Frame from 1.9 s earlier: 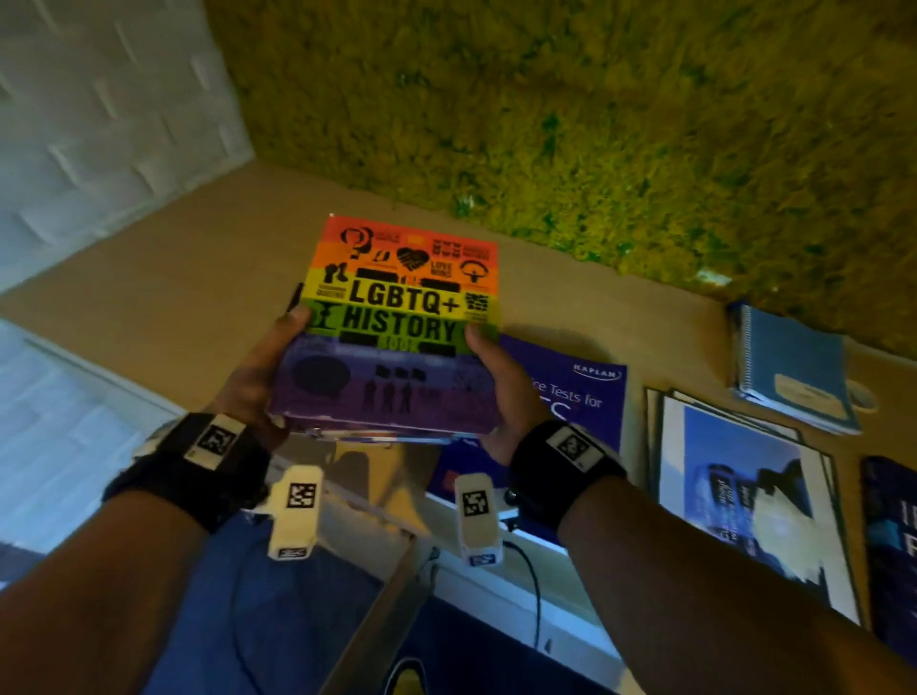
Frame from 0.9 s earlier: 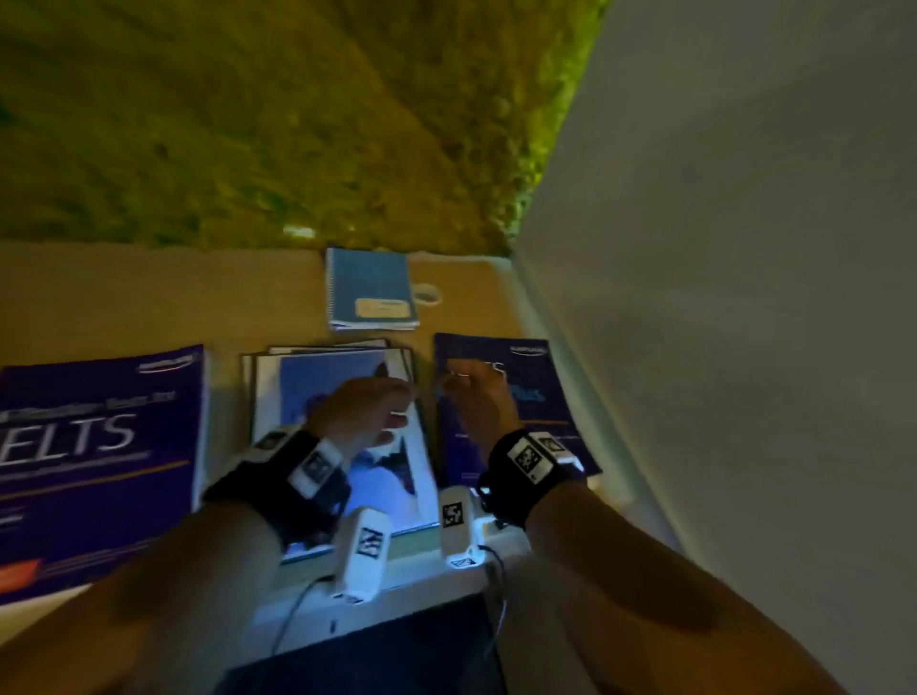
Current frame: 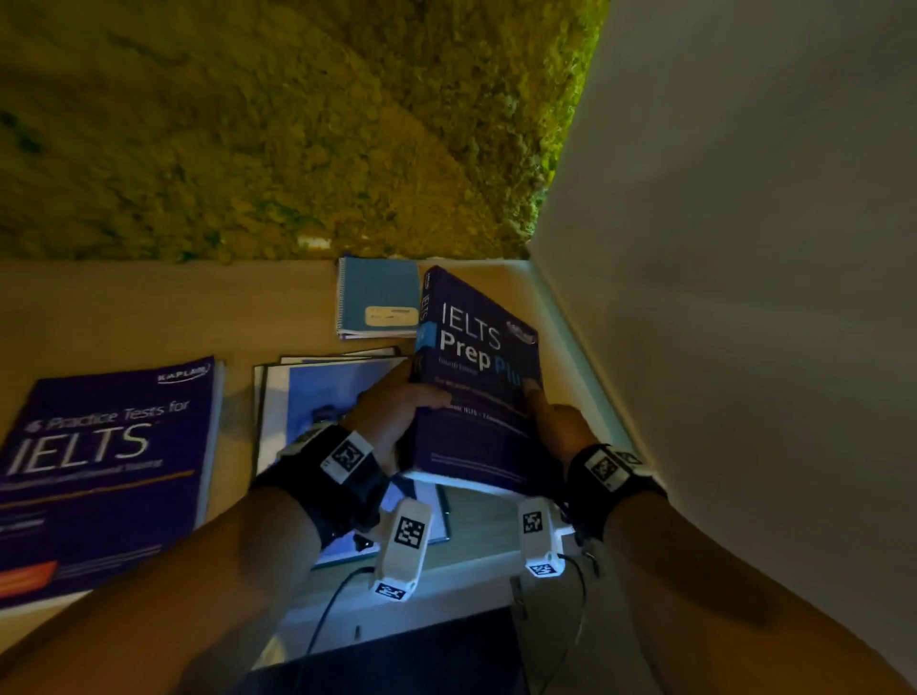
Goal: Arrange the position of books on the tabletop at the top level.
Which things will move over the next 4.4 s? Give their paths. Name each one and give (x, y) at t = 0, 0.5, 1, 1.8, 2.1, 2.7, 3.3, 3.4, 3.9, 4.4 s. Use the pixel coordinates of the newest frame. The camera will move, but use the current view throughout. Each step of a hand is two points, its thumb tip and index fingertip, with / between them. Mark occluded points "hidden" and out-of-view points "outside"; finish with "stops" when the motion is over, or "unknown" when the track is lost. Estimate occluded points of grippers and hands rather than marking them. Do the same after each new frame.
book stack topped by rainbow LGBTQ+ History book: hidden outside outside outside outside outside outside outside (39, 429) (46, 426)
purple IELTS Prep Plus book: (474, 384) (195, 392) (97, 475) outside stops
left hand: (451, 403)/(459, 366) (73, 420)/(69, 384) (15, 492)/(7, 475) outside outside outside outside outside outside outside
right hand: (520, 374)/(523, 419) (239, 386)/(257, 393) (164, 466)/(192, 456) outside outside outside (13, 340)/outside (94, 348)/(46, 370) (137, 379)/(106, 404) (118, 385)/(114, 404)

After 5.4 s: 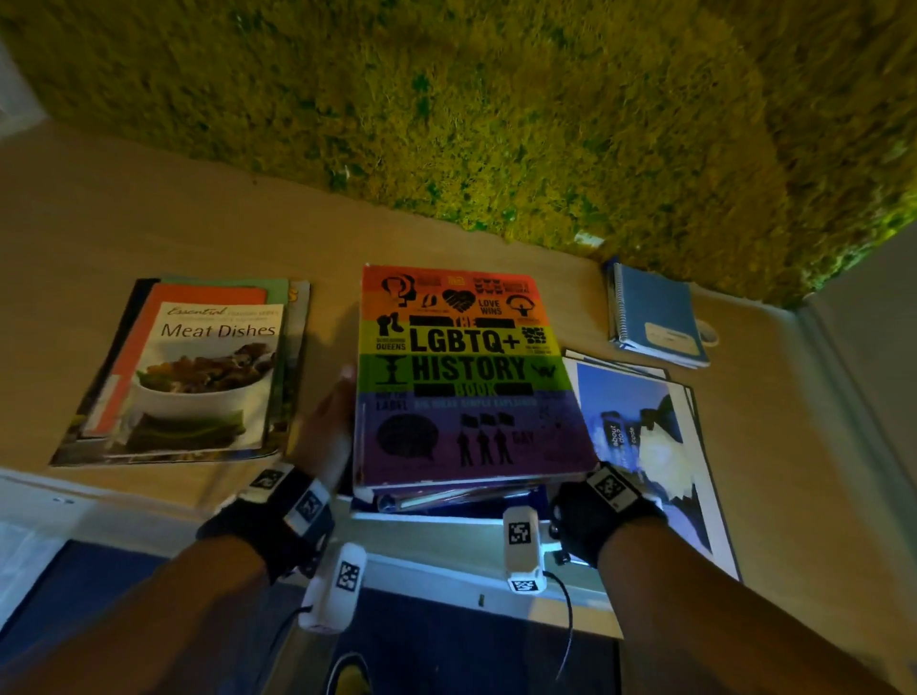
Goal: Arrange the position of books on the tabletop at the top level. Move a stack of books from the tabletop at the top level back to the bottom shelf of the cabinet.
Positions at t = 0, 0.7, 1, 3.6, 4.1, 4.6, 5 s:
book stack topped by rainbow LGBTQ+ History book: (461, 373) (476, 513) (485, 603) (460, 514) (443, 490) (433, 504) (437, 503)
purple IELTS Prep Plus book: (451, 509) outside outside (455, 649) (444, 618) (435, 629) (440, 632)
purple Practice Tests for IELTS book: hidden hidden hidden (447, 591) (432, 574) stops

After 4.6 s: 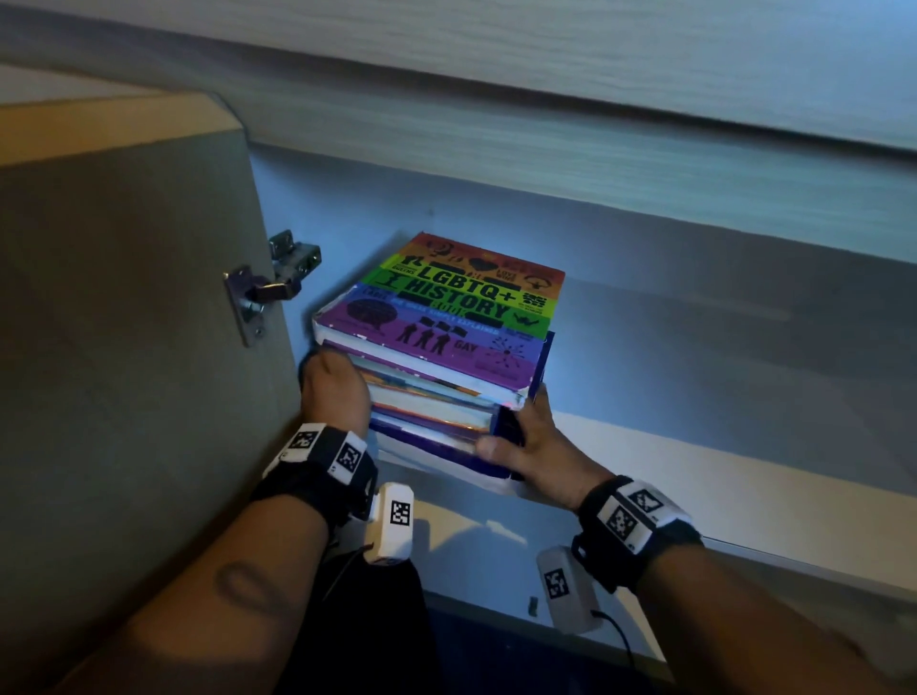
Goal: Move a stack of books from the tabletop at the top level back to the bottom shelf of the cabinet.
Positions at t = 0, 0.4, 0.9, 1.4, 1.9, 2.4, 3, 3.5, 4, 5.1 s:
purple IELTS Prep Plus book: (430, 447) (432, 438) (423, 439) (419, 437) (427, 431) (427, 433) (424, 424) stops
purple Practice Tests for IELTS book: (427, 461) (431, 457) (423, 457) (418, 453) (427, 445) (427, 448) (423, 440) (426, 443) (425, 443) (420, 438)
left hand: (320, 352)/(325, 359) (358, 355)/(362, 354) (352, 361)/(364, 349) (355, 354)/(369, 342) (341, 331)/(354, 316) (343, 348)/(350, 331) (350, 339)/(357, 335) (363, 353)/(359, 333) (350, 348)/(348, 326) (356, 351)/(363, 348)
right hand: (467, 433)/(479, 380) (456, 425)/(487, 377) (471, 445)/(479, 400) (477, 437)/(487, 397) (508, 371)/(484, 372) (490, 400)/(498, 368) (462, 409)/(476, 383) (484, 398)/(487, 379) (489, 392)/(502, 358) (446, 428)/(477, 379)

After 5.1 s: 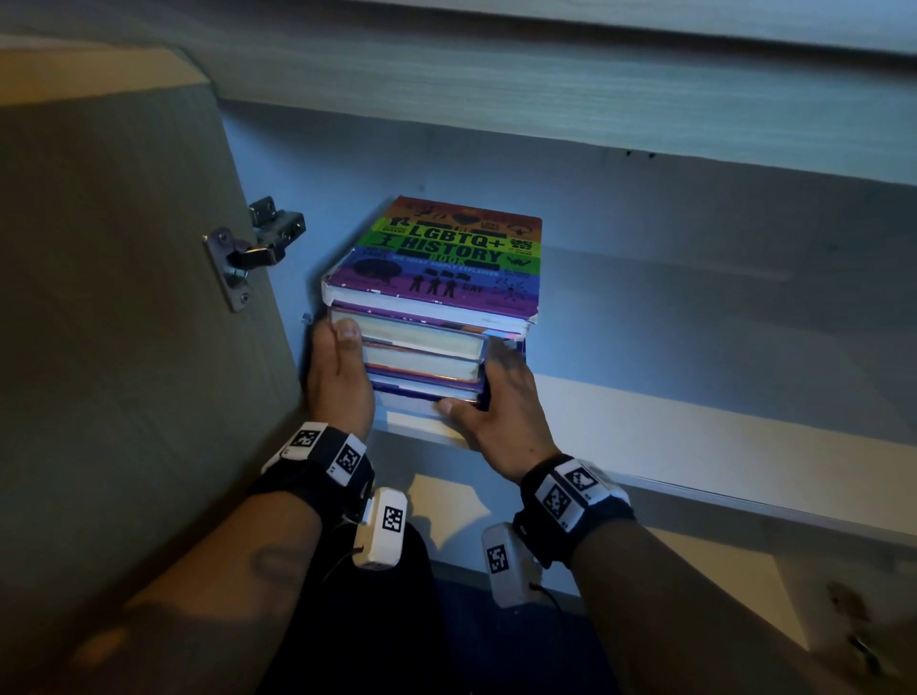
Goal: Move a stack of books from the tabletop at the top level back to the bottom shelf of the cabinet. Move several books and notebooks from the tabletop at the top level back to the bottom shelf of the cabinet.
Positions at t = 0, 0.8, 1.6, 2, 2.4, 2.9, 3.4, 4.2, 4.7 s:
purple Practice Tests for IELTS book: (415, 406) hidden hidden hidden hidden hidden hidden (518, 361) (518, 361)
stack of thin folders with blue picture cover: hidden outside outside outside outside outside hidden (865, 393) (768, 404)
left hand: (346, 321)/(354, 318) (530, 318)/(507, 344) outside outside outside outside unknown
right hand: (441, 395)/(471, 347) (640, 110)/(564, 170) outside outside outside outside unknown

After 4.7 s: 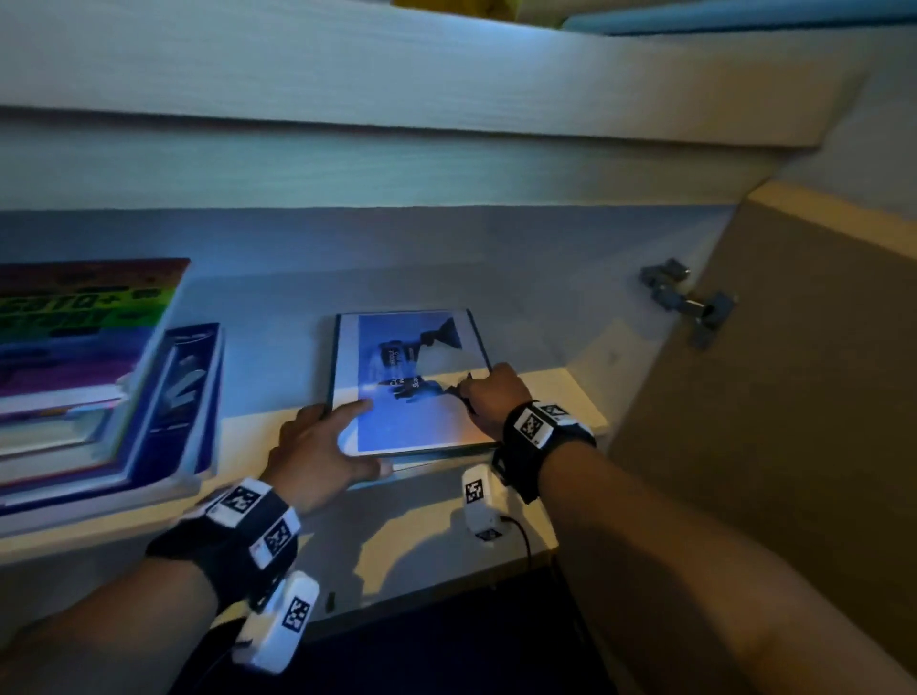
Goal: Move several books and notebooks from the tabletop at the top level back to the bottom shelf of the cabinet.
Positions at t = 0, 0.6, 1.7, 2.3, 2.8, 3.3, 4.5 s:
stack of thin folders with blue picture cover: (410, 381) (509, 362) (512, 356) (515, 345) stops
stack of notebooks with blue spiral cover: (320, 7) (320, 7) (320, 7) (320, 7) (320, 7) (326, 26) outside
left hand: (392, 463)/(371, 404) (497, 436)/(474, 390) (491, 434)/(467, 388) (486, 595)/(476, 556) outside outside outside
right hand: (470, 384)/(482, 383) (502, 390)/(521, 372) (507, 404)/(517, 378) unknown

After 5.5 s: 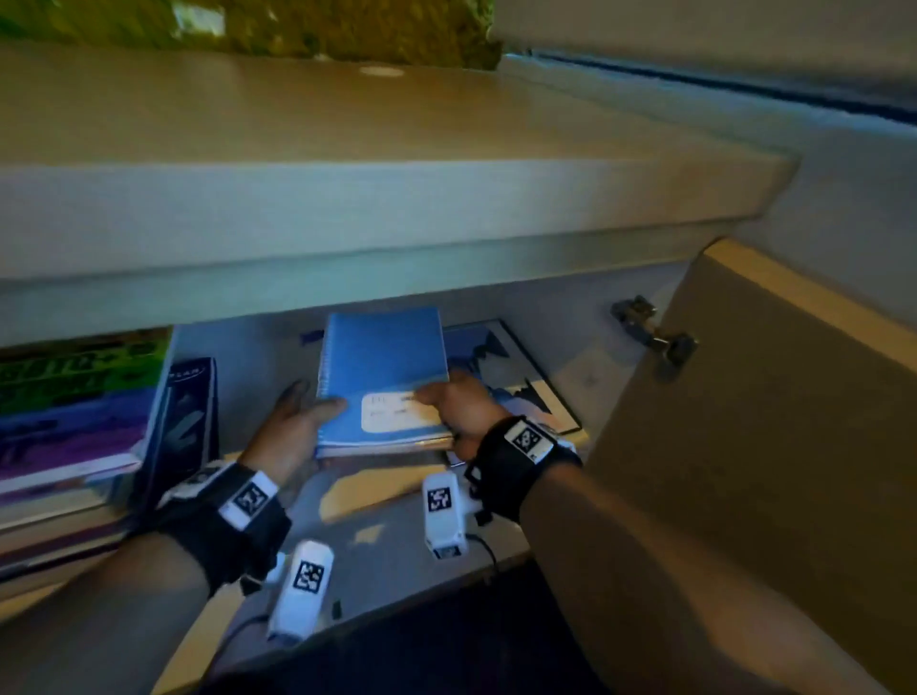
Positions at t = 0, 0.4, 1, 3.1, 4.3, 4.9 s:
stack of notebooks with blue spiral cover: (383, 378) (404, 346) (452, 302) (453, 313) hidden hidden
left hand: (350, 406)/(335, 383) (386, 383)/(391, 368) (442, 317)/(441, 326) (457, 342)/(445, 304) unknown
right hand: (411, 399)/(402, 387) (436, 351)/(436, 343) (472, 313)/(483, 294) (459, 319)/(463, 314) unknown

